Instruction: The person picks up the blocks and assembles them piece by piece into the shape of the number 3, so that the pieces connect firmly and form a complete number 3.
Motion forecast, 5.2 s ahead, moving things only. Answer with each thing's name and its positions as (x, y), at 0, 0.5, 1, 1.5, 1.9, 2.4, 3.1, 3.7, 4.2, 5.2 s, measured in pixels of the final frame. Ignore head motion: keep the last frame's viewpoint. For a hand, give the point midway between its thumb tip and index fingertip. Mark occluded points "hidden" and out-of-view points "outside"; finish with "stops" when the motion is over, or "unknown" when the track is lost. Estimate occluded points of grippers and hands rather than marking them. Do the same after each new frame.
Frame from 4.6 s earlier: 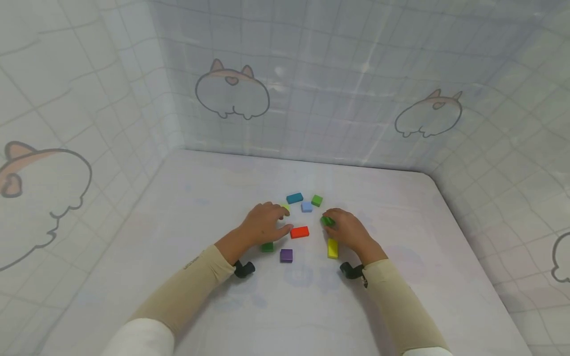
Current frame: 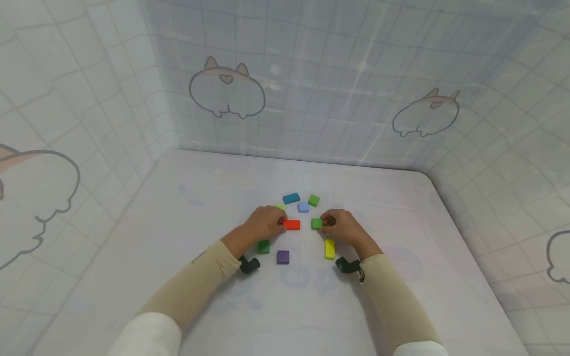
right hand: (312, 227) (308, 230) (305, 230) (302, 230) stops

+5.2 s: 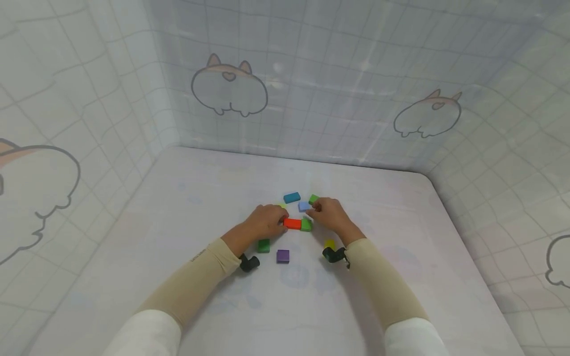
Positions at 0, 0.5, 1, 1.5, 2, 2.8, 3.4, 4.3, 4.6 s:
light blue square block: (304, 207) (304, 207) (304, 206) (305, 207) (308, 208) (311, 208) (313, 211) stops

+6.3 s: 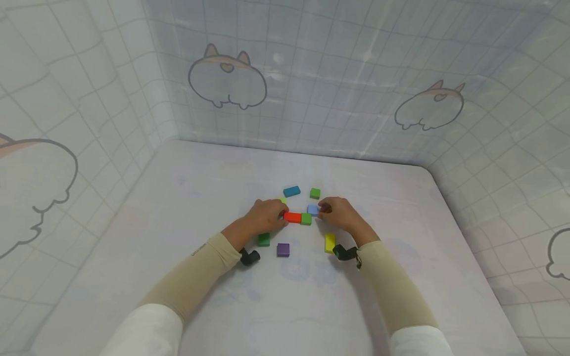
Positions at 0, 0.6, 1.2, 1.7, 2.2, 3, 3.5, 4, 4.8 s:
purple square block: (283, 250) (283, 250) (283, 250) (283, 250) (285, 249) (285, 250) (287, 251) (299, 244) (309, 236)
right hand: (310, 213) (303, 226) (288, 245) (279, 256) (282, 257) (280, 253) (284, 254) (296, 250) (305, 241)

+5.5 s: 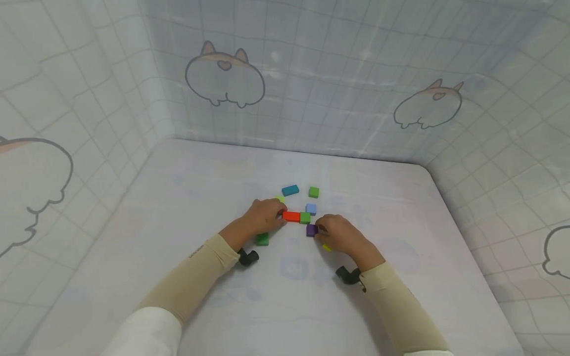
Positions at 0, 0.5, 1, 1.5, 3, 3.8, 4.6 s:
dark green square block: (262, 239) (262, 239) (262, 239) (262, 239) (262, 239) (265, 237) (281, 241)
right hand: (308, 235) (308, 235) (307, 234) (308, 233) (256, 249) (258, 244) (276, 252)

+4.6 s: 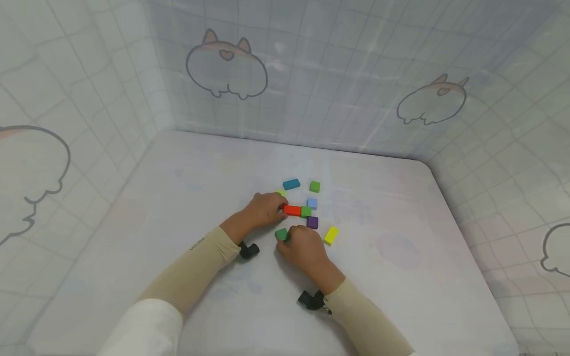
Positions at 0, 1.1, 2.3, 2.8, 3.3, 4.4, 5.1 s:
dark green square block: (281, 235) (295, 238) (308, 238) (313, 237) stops
right hand: (277, 246) (290, 242) (304, 246) (308, 243) stops

